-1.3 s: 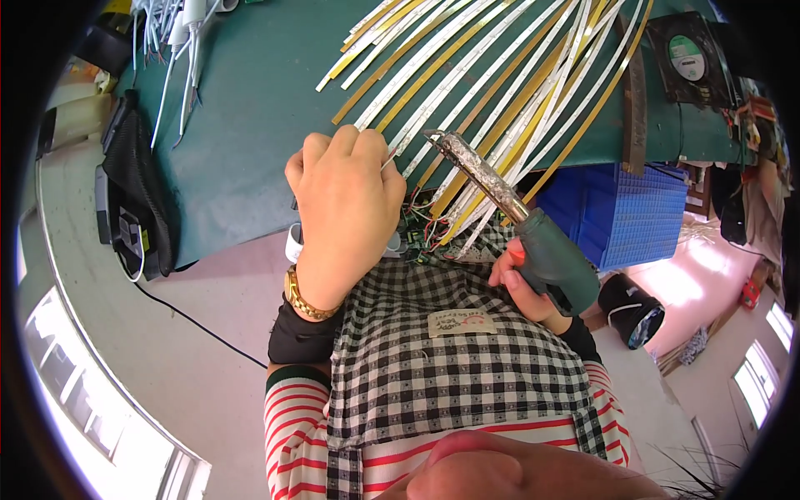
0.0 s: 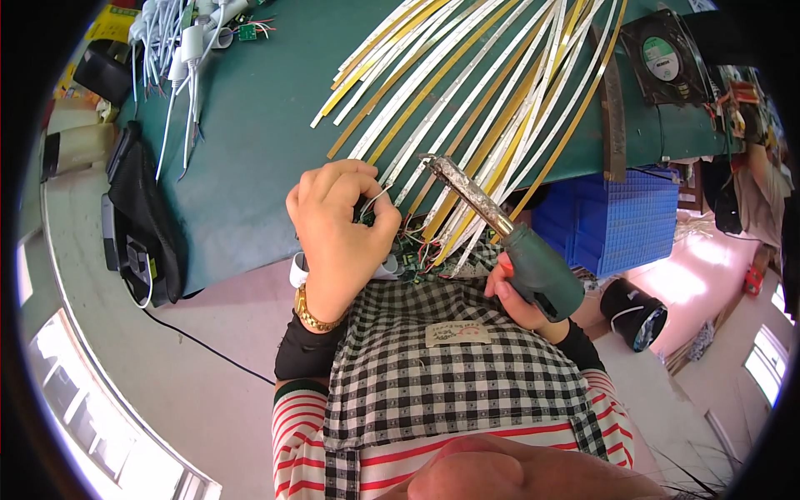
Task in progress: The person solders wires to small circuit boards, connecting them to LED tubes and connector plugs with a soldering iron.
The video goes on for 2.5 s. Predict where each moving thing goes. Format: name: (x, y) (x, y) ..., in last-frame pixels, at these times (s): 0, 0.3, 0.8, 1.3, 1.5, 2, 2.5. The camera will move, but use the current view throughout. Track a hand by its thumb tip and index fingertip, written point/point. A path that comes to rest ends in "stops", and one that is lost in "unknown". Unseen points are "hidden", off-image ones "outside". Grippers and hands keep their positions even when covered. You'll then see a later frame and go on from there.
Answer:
green-handled soldering iron: (515, 237) (517, 238) (493, 248) (515, 239) (514, 241) (510, 245) (521, 247)
right hand: (496, 286)/(493, 252) (498, 286)/(495, 253) (491, 292)/(487, 284) (498, 291)/(492, 253) (499, 293)/(491, 252) (497, 293)/(488, 256) (504, 299)/(496, 262)

